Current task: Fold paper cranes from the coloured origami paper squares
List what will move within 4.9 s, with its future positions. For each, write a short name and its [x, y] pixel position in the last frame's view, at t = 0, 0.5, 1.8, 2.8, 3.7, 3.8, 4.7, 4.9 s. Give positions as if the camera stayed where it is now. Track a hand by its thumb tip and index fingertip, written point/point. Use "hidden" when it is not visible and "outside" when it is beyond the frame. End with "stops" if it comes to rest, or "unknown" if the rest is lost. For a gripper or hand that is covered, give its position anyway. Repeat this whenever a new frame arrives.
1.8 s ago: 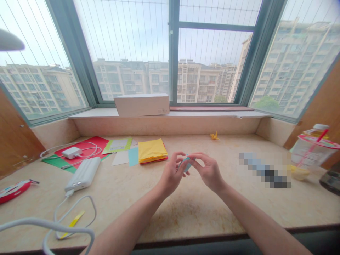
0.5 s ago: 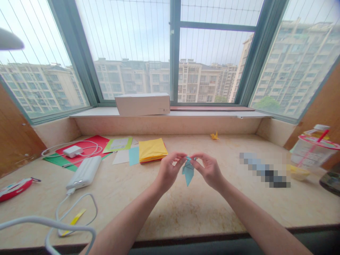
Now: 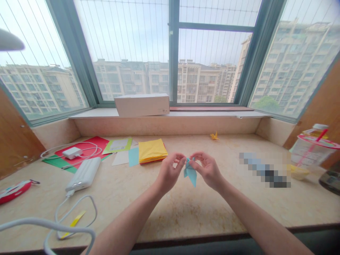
right hand: [190, 162]/[190, 159] [189, 163]/[192, 156] [190, 159]/[192, 151] [193, 161]/[192, 151] [188, 163]/[189, 158] stops

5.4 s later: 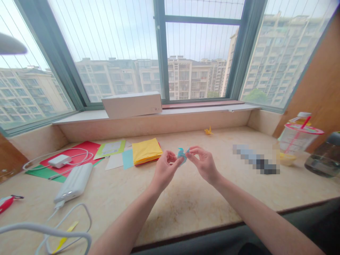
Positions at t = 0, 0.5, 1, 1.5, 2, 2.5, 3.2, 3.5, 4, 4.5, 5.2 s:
light blue paper crane: [182, 154] [185, 159] [189, 156] [189, 156] [189, 155] [180, 149] [192, 151] [201, 144] [198, 131] stops
left hand: [184, 158]/[177, 157] [185, 158]/[184, 162] [187, 160]/[185, 163] [187, 160]/[185, 163] [186, 159]/[185, 163] [180, 154]/[181, 156] [179, 157]/[180, 163] [179, 159]/[179, 167] [184, 165]/[183, 174] stops
right hand: [187, 154]/[186, 156] [189, 150]/[185, 149] [193, 146]/[191, 145] [194, 145]/[193, 143] [193, 146]/[193, 143] [195, 145]/[193, 144] [197, 144]/[195, 145] [206, 137]/[204, 138] [200, 127]/[199, 127] stops

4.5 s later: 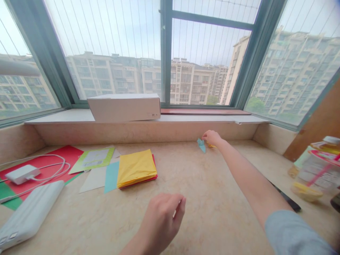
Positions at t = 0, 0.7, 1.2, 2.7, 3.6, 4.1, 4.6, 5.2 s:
light blue paper crane: [201, 145] [202, 145] [202, 145] [205, 150] stops
yellow origami paper square: [137, 167] [137, 167] [137, 167] [137, 167] [138, 164] [138, 164] [179, 177] [185, 189]
left hand: [183, 202]/[180, 214] [181, 200]/[180, 211] [181, 200]/[179, 212] [161, 180]/[158, 188] [139, 173]/[140, 178] [139, 171]/[141, 173] [189, 207]/[193, 204] [170, 184]/[169, 180]
right hand: [203, 139]/[203, 139] [204, 138]/[204, 138] [205, 138]/[205, 139] [192, 178]/[185, 175] [199, 175]/[192, 173] [199, 177]/[192, 175] [185, 191]/[181, 191] [196, 180]/[189, 180]

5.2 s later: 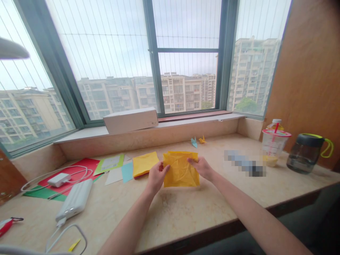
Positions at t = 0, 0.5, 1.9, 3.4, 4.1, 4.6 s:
yellow origami paper square: [182, 169] [187, 159] [183, 166] [182, 173] [183, 174] [178, 170]
left hand: [171, 165]/[170, 165] [145, 161]/[138, 155] [142, 163]/[143, 158] [175, 172]/[175, 168] [176, 168]/[170, 155] [176, 168]/[177, 172]
right hand: [187, 160]/[185, 163] [193, 154]/[191, 154] [188, 160]/[186, 161] [194, 169]/[186, 171] [183, 166]/[183, 168] [183, 166]/[183, 166]

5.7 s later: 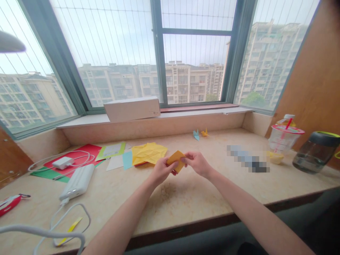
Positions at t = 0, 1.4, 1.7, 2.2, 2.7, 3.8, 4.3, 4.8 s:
yellow origami paper square: [176, 161] [182, 155] [176, 155] [176, 154] [179, 161] [177, 157] [172, 150] [173, 156]
left hand: [179, 163]/[179, 165] [175, 156]/[172, 152] [176, 157]/[174, 149] [175, 159]/[175, 147] [180, 163]/[180, 159] [177, 158]/[178, 166] [174, 155]/[178, 155] [183, 165]/[186, 162]
right hand: [181, 159]/[180, 160] [185, 154]/[182, 155] [177, 165]/[174, 159] [181, 162]/[177, 159] [189, 153]/[186, 156] [191, 154]/[188, 143] [184, 160]/[181, 160] [186, 154]/[186, 155]

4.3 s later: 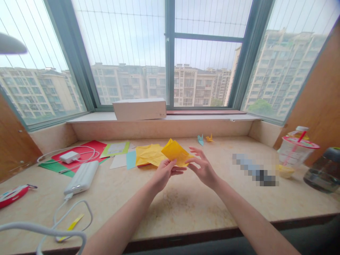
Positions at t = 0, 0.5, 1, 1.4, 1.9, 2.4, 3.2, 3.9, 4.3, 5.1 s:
yellow origami paper square: [176, 154] [178, 160] [178, 157] [176, 154] [174, 151] [176, 156] [185, 156] [183, 151] [190, 153] [188, 153]
left hand: [179, 159]/[183, 159] [188, 171]/[190, 167] [185, 165]/[187, 167] [179, 162]/[181, 165] [175, 156]/[177, 166] [179, 161]/[181, 161] [175, 155]/[177, 158] [173, 153]/[173, 156] [182, 158]/[180, 156] [186, 163]/[188, 168]
right hand: [188, 165]/[186, 165] [191, 159]/[190, 160] [193, 155]/[195, 150] [192, 158]/[192, 154] [191, 161]/[191, 160] [193, 157]/[193, 155] [198, 151]/[197, 151] [204, 149]/[198, 144] [192, 154]/[185, 150] unknown

